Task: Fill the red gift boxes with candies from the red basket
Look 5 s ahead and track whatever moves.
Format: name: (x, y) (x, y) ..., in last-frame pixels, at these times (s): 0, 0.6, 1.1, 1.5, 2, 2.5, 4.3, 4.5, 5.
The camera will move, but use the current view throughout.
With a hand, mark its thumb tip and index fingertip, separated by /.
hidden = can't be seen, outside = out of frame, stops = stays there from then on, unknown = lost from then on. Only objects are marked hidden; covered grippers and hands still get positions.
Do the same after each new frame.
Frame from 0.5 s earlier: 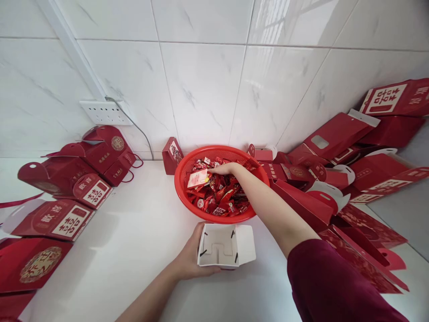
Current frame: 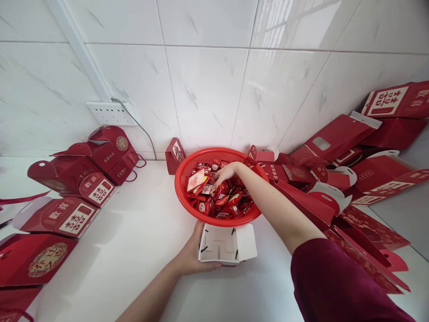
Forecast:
red gift box with white interior: (219, 244) (220, 244) (221, 246) (221, 246) (221, 246) (221, 247) (222, 253) stops
small red candy with white label: hidden hidden hidden hidden hidden hidden (217, 193) (220, 201) (215, 251)
left hand: (220, 268)/(210, 214) (220, 267)/(212, 216) (222, 268)/(216, 222) (222, 269)/(217, 223) (222, 270)/(216, 224) (221, 272)/(216, 224) (224, 286)/(221, 231) (227, 289)/(223, 232) (229, 282)/(223, 233)

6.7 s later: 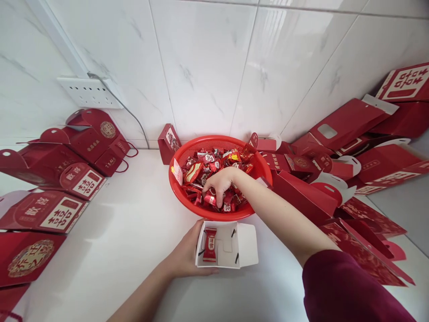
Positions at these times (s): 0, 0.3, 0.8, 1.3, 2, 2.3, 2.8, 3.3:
red gift box with white interior: (219, 245) (218, 245) (219, 246) (219, 246) (218, 245) (221, 253) stops
red candy packet with round gold emblem: (210, 199) (209, 195) (205, 193) (208, 191) (210, 179) (225, 208) (232, 216) (216, 250)
left hand: (217, 273)/(214, 223) (218, 274)/(214, 222) (218, 273)/(214, 222) (218, 274)/(214, 223) (219, 275)/(215, 222) (217, 277)/(212, 225) (220, 283)/(219, 230) (222, 285)/(218, 228)
right hand: (222, 210)/(206, 202) (216, 204)/(206, 199) (206, 196)/(207, 194) (209, 196)/(206, 193) (205, 178)/(209, 181) (230, 208)/(224, 200) (246, 228)/(234, 217) (260, 229)/(253, 229)

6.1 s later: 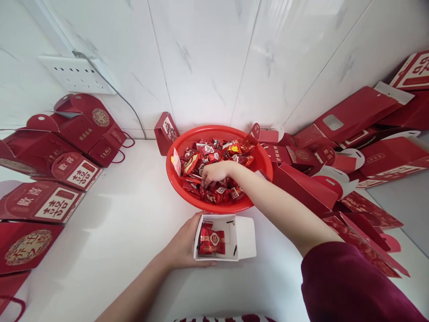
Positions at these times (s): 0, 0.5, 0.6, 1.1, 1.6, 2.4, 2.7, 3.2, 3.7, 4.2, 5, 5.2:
red gift box with white interior: (217, 238) (216, 239) (216, 238) (216, 238) (218, 239) (226, 246) stops
pink and gold wrapped candy: hidden (208, 169) (201, 177) (205, 182) (242, 194) (247, 195) (234, 200) (230, 190) (228, 204) (231, 197) stops
left hand: (216, 267)/(212, 215) (216, 269)/(213, 216) (216, 268)/(213, 215) (217, 268)/(213, 216) (220, 267)/(215, 215) (237, 208)/(230, 202) (229, 198)/(225, 199) (234, 201)/(231, 194) (234, 207)/(233, 205) (234, 202)/(231, 201) (230, 201)/(227, 207) (232, 204)/(231, 202)
right hand: (206, 189)/(202, 191) (205, 170)/(204, 172) (204, 166)/(203, 168) (209, 190)/(207, 183) (242, 198)/(241, 194) (260, 207)/(257, 202) (239, 208)/(238, 206) (236, 201)/(238, 204) (234, 205)/(237, 207) (238, 197)/(241, 200) (234, 204)/(235, 203) (236, 205)/(239, 206)

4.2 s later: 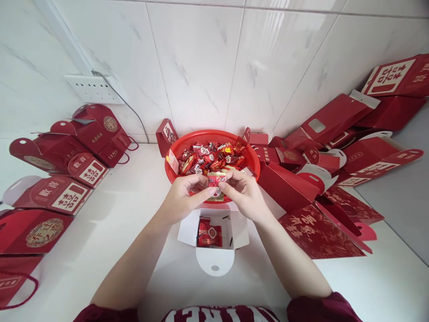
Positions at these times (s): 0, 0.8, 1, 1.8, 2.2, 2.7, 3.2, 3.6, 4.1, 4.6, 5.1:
pink and gold wrapped candy: (215, 185) (214, 185) (215, 187) (216, 192) (220, 188) (220, 190) (227, 185) (222, 241) (222, 241) (222, 241) hidden
left hand: (216, 188)/(216, 189) (214, 188)/(211, 193) (215, 190)/(216, 190) (216, 192)/(218, 193) (215, 190)/(213, 192) (214, 192)/(214, 193) (208, 189)/(206, 179) (174, 212)/(173, 208) (199, 255)/(189, 222) (211, 253)/(201, 217) (207, 238)/(212, 225)
right hand: (219, 184)/(222, 187) (215, 189)/(218, 190) (217, 190)/(221, 192) (221, 195)/(223, 194) (223, 187)/(231, 188) (221, 191)/(224, 192) (234, 186)/(233, 177) (240, 209)/(234, 202) (246, 271)/(251, 223) (231, 267)/(236, 217) (229, 237)/(234, 210)

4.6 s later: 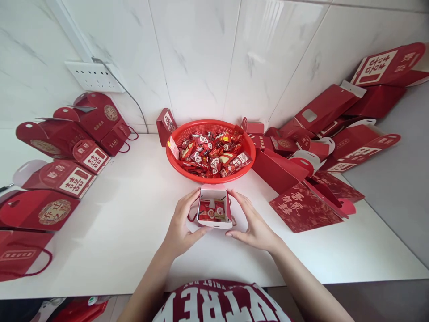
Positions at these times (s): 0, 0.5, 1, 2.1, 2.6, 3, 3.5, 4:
red gift box with white interior: (214, 209) (213, 209) (205, 218) (67, 196) (2, 165) (26, 168) (41, 170) (41, 171)
left hand: (209, 223)/(200, 192) (205, 212)/(210, 201) (190, 210)/(194, 195) (58, 198)/(32, 179) outside (12, 156)/outside (48, 159)/(18, 147) (43, 158)/(7, 148)
right hand: (226, 234)/(231, 192) (225, 211)/(229, 188) (218, 223)/(210, 207) (218, 224)/(211, 213) (218, 223)/(210, 215) stops

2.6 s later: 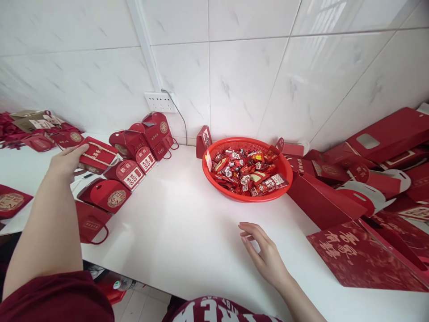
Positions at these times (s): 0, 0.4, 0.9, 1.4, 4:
red gift box with white interior: (99, 157) (110, 160) (118, 163) (117, 163) (148, 158)
left hand: (95, 148)/(87, 149) (108, 152)/(95, 150) (126, 156)/(112, 146) (123, 155)/(106, 146) (223, 302)/(231, 298)
right hand: (246, 239)/(239, 228) (245, 239)/(238, 231) (246, 238)/(238, 231) (246, 237)/(238, 230) (383, 187)/(384, 200)

